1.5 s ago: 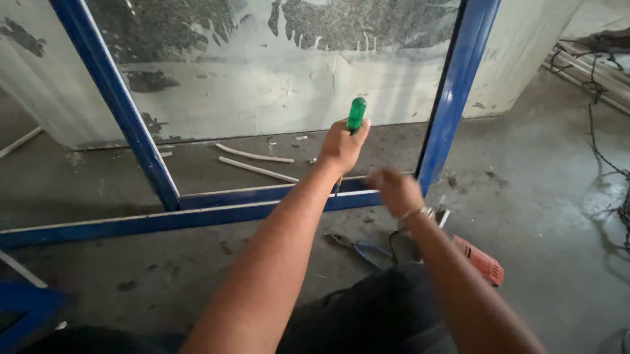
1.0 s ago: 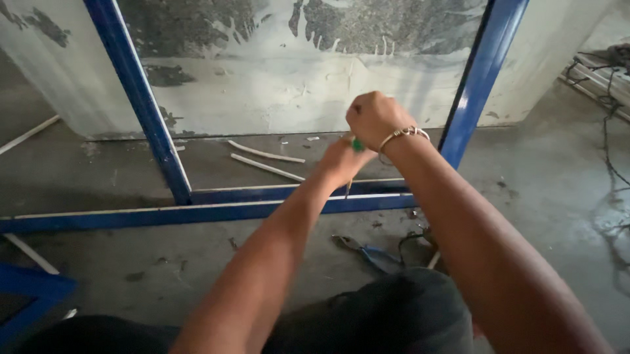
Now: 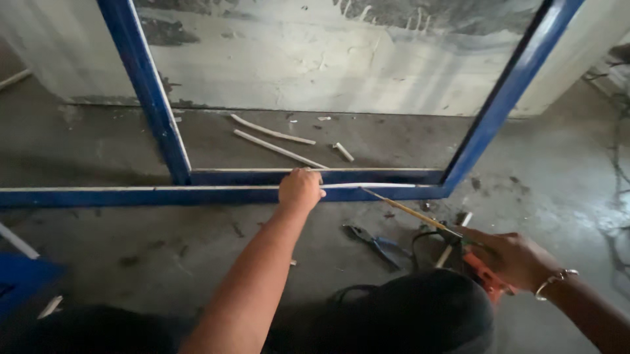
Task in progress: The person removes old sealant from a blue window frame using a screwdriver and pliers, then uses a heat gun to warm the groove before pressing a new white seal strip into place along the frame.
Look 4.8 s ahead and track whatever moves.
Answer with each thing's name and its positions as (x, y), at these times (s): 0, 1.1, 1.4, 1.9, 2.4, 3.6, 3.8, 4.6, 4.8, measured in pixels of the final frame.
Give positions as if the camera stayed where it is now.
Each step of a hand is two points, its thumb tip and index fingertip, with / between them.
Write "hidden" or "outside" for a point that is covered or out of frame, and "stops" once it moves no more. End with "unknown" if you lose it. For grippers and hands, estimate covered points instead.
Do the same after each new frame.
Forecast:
green-handled screwdriver with yellow shaft: (438, 225) (425, 216) (425, 211) (408, 207) (413, 202) (412, 206) (410, 211) (414, 213) (405, 213)
left hand: (323, 194)/(317, 183) (319, 197)/(314, 186) (317, 197)/(312, 185) (305, 198)/(297, 188) (309, 197)/(301, 187) (321, 196)/(316, 185) stops
right hand: (472, 250)/(459, 227) (456, 232)/(442, 215) (455, 226)/(447, 215) (440, 218)/(439, 213) (439, 210)/(448, 211) (433, 215)/(443, 219) (429, 219)/(440, 225) (436, 231)/(427, 218) (433, 233)/(423, 218)

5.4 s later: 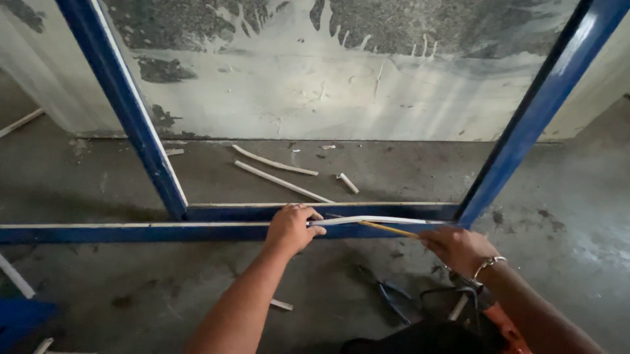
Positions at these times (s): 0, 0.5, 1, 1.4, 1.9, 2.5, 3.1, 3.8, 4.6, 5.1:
green-handled screwdriver with yellow shaft: (402, 232) (410, 221) (411, 231) (440, 238) (423, 229) (420, 218) (411, 224) (398, 221) stops
left hand: (324, 232)/(319, 219) (321, 230)/(314, 213) (306, 234)/(300, 215) (283, 237)/(272, 218) (275, 236)/(272, 218) stops
right hand: (427, 244)/(420, 233) (429, 232)/(429, 234) (434, 242)/(432, 233) (477, 254)/(472, 241) (445, 235)/(445, 233) (443, 226)/(443, 223) (431, 231)/(431, 221) (414, 226)/(417, 219) (409, 225)/(418, 227) (406, 226)/(411, 219)

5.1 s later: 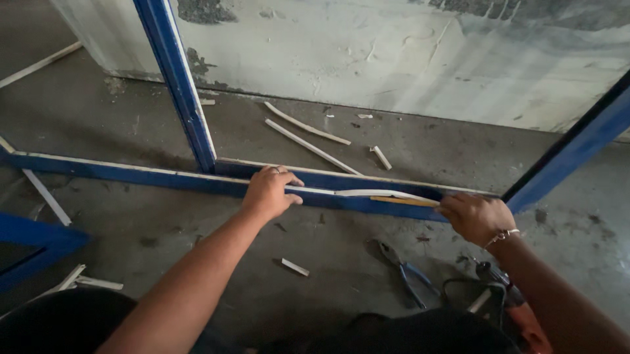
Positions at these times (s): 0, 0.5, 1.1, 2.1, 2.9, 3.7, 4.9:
green-handled screwdriver with yellow shaft: (425, 204) (427, 199) (431, 193) (417, 212) (432, 188) (427, 194) (407, 208)
right hand: (438, 211)/(444, 205) (434, 198)/(449, 209) (450, 200)/(459, 194) (435, 223)/(443, 221) (455, 200)/(476, 201) (436, 200)/(447, 195) (415, 215)/(425, 216)

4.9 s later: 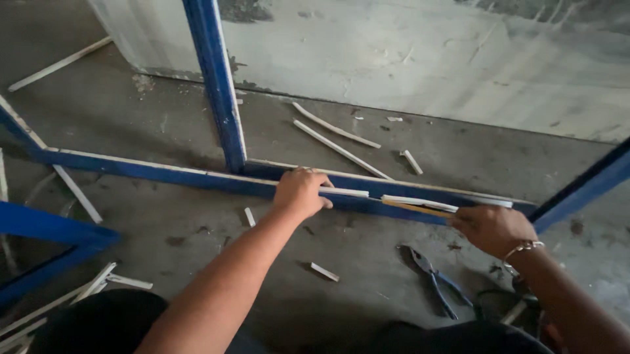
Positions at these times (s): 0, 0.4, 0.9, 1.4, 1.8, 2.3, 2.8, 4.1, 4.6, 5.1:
green-handled screwdriver with yellow shaft: (438, 213) (386, 173) (459, 240) (417, 217) (409, 202) (369, 198) (364, 199) (333, 192) (319, 170) (302, 183)
left hand: (331, 206)/(328, 188) (334, 200)/(325, 183) (334, 183)/(324, 182) (330, 184)/(326, 184) (269, 188)/(264, 172) (242, 187)/(243, 177) (243, 187)/(244, 175) (184, 181)/(179, 164) stops
right hand: (447, 222)/(456, 222) (400, 196)/(408, 196) (499, 282)/(505, 258) (464, 244)/(459, 224) (441, 221)/(435, 203) (396, 213)/(389, 195) (389, 213)/(385, 195) (364, 207)/(361, 192) (356, 181)/(357, 168) (323, 194)/(317, 179)

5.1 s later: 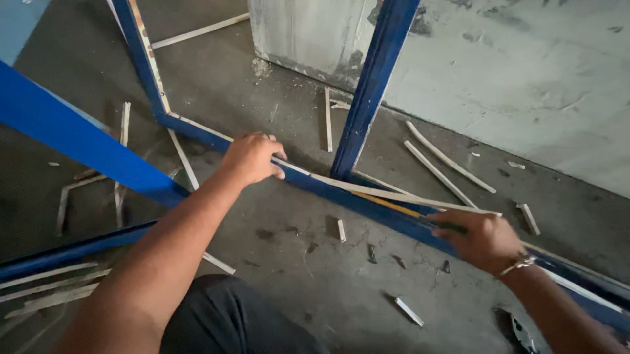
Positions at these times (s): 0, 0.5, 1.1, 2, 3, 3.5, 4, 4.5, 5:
green-handled screwdriver with yellow shaft: (408, 211) (401, 212) (357, 165) (417, 231) (417, 232) (415, 231) stops
long white seal strip: (404, 198) (404, 198) (385, 117) (245, 102) (298, 78) (252, 120) (241, 130) (294, 83) (259, 183)
left hand: (281, 176)/(281, 158) (283, 175)/(282, 157) (282, 175)/(281, 156) (283, 119)/(286, 134) (305, 125)/(307, 126) (269, 120)/(263, 128) (273, 141)/(257, 130) (300, 143)/(295, 136) (303, 196)/(287, 189)
right hand: (431, 231)/(426, 212) (424, 232)/(421, 216) (396, 147)/(407, 150) (446, 275)/(452, 262) stops

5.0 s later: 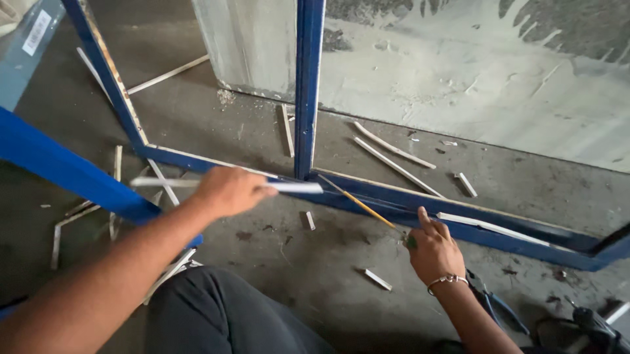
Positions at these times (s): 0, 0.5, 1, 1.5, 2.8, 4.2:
green-handled screwdriver with yellow shaft: (372, 211) (475, 204) (590, 269) (565, 265) (555, 264) (553, 268)
bent white seal strip: (492, 228) (492, 228) (486, 226) (530, 200) (493, 214) (482, 233)
long white seal strip: (228, 185) (278, 223) stops
left hand: (271, 194)/(258, 193) (380, 249)/(373, 230) (439, 218)/(433, 215) (505, 187)/(501, 185) (513, 229)/(499, 220) (504, 237)/(489, 239)
right hand: (411, 245)/(411, 237) (422, 244)/(421, 238) (519, 245)/(529, 249) (501, 243)/(516, 255) (495, 241)/(507, 255) (503, 233)/(504, 251)

